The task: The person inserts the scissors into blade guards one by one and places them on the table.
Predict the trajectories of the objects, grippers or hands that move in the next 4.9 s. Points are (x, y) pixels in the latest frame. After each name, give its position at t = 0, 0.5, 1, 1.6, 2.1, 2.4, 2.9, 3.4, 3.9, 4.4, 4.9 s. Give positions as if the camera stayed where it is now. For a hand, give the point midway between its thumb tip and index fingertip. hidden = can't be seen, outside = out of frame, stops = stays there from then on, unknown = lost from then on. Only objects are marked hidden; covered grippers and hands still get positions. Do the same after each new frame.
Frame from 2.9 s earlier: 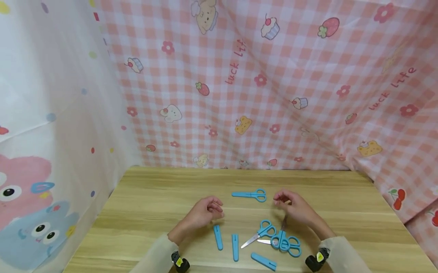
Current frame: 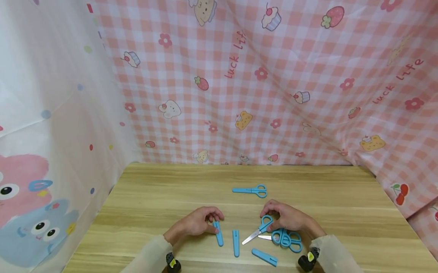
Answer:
blue blade guard: (218, 234) (222, 232) (221, 230) (221, 227) (221, 223) (221, 221) (221, 220) (220, 215) (221, 210) (222, 205) (224, 201)
blue-handled scissors: (261, 230) (262, 230) (263, 230) (263, 230) (263, 229) (263, 227) (264, 225) (265, 219) (267, 211) (269, 206) (271, 202)
left hand: (220, 221) (220, 223) (220, 223) (220, 222) (220, 219) (221, 216) (221, 214) (221, 209) (221, 203) (222, 198) (225, 194)
right hand: (261, 219) (262, 220) (263, 221) (264, 220) (264, 219) (264, 217) (264, 215) (265, 210) (269, 203) (268, 199) (271, 197)

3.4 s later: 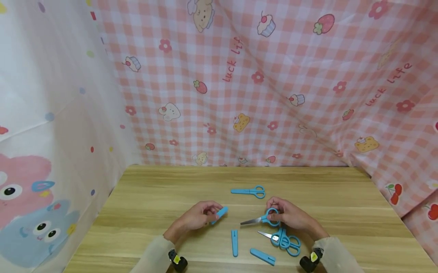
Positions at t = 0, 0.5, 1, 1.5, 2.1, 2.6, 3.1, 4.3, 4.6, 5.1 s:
blue blade guard: (219, 215) (220, 210) (221, 205) (223, 201) (222, 198) stops
blue-handled scissors: (263, 219) (265, 211) (266, 207) (269, 203) stops
left hand: (220, 210) (220, 204) (221, 199) (223, 194) (222, 192) (222, 191) (223, 191) (223, 193) stops
right hand: (263, 210) (266, 203) (265, 200) (268, 197) stops

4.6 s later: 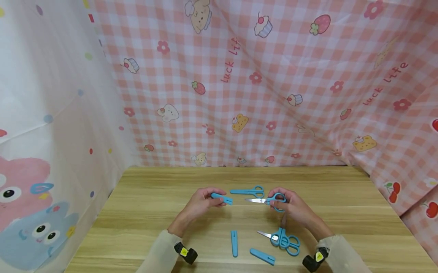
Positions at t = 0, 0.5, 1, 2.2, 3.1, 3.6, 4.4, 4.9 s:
blue blade guard: (222, 199) (223, 198) (224, 198) (228, 200) (229, 200) (231, 202) stops
blue-handled scissors: (268, 201) (267, 201) (266, 201) (265, 200) (263, 201) (263, 202) (261, 203) (258, 202)
left hand: (223, 194) (224, 195) (226, 194) (229, 196) (230, 196) (231, 197) (233, 198) (234, 198)

